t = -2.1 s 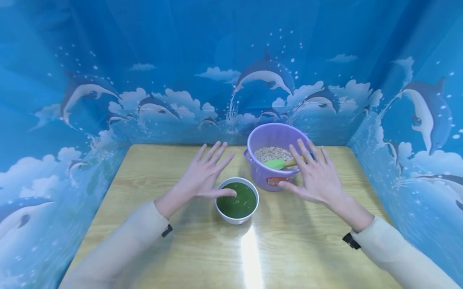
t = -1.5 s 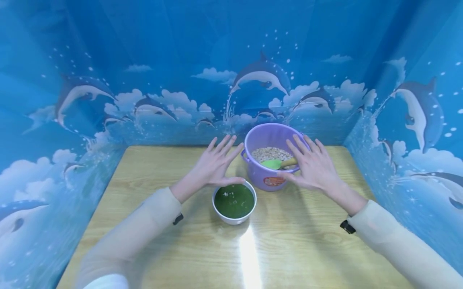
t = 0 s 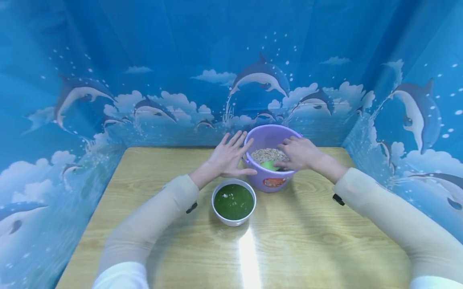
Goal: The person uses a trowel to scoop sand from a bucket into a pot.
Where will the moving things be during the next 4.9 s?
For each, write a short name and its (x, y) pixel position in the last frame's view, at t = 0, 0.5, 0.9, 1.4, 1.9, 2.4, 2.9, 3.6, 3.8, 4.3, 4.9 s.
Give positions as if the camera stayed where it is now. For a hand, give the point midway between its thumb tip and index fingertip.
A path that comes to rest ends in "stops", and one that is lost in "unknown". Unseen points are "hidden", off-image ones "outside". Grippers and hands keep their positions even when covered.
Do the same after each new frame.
green toy trowel with yellow handle: (271, 166) (274, 165) (275, 164) (273, 160) (272, 156) (271, 153) (271, 150) (273, 151) (274, 151) (273, 145) (276, 140)
right hand: (275, 157) (276, 160) (278, 161) (280, 159) (285, 152) (284, 145) (284, 141) (281, 143) (280, 142) (278, 134) (279, 128)

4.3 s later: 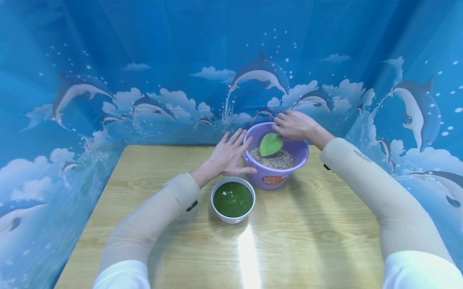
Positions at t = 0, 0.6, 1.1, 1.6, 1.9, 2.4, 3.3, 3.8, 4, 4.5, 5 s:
green toy trowel with yellow handle: (273, 143) (275, 138) (279, 141) (279, 144) (279, 148) (279, 149) (274, 154) (270, 158) stops
right hand: (278, 132) (279, 125) (282, 130) (284, 135) (283, 141) (283, 143) (276, 149) (273, 153) stops

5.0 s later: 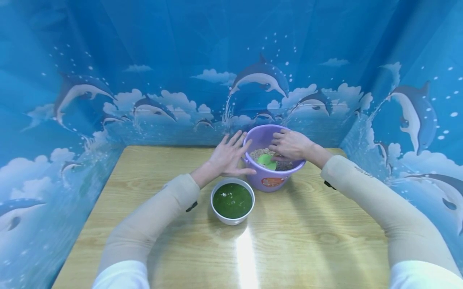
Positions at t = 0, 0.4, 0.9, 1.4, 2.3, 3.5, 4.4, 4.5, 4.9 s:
green toy trowel with yellow handle: (269, 161) (270, 160) (271, 159) (271, 157) (272, 153) (276, 152) (268, 161) (267, 162) (260, 171)
right hand: (272, 156) (275, 156) (278, 154) (281, 153) (284, 150) (290, 149) (283, 156) (281, 158) (274, 166)

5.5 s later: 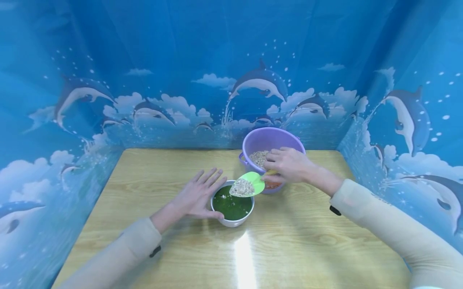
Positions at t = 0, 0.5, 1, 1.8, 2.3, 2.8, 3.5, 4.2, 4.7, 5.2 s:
green toy trowel with yellow handle: (252, 183) (249, 186) (248, 187) (244, 188) (244, 191) (248, 190) (254, 185) (263, 167) (270, 154) (277, 149)
left hand: (224, 195) (224, 195) (224, 196) (225, 196) (225, 196) (225, 196) (226, 196) (235, 182) (245, 171) (248, 166)
right hand: (264, 177) (259, 178) (258, 180) (253, 180) (251, 182) (256, 180) (262, 176) (279, 159) (286, 149) (293, 145)

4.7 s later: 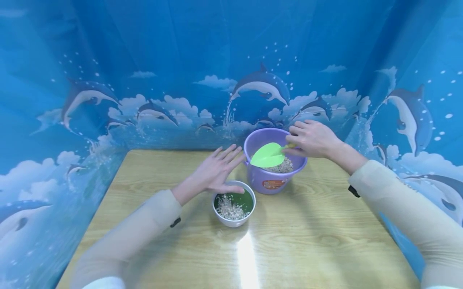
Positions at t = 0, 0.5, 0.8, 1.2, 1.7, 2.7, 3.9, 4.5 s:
green toy trowel with yellow handle: (271, 154) (278, 149) (280, 150) (279, 151) (278, 152) (285, 149) (287, 155) (283, 160)
left hand: (246, 171) (249, 166) (251, 163) (254, 161) unknown

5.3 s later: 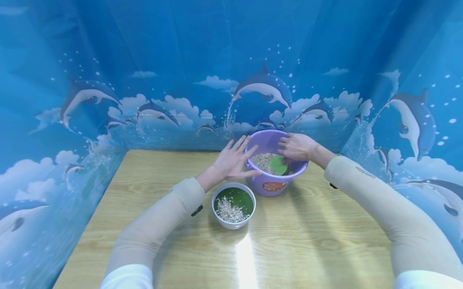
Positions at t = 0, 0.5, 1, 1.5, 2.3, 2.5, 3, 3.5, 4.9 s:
green toy trowel with yellow handle: (279, 164) (273, 165) (270, 165) (270, 164) (271, 160) (271, 159) (273, 157) stops

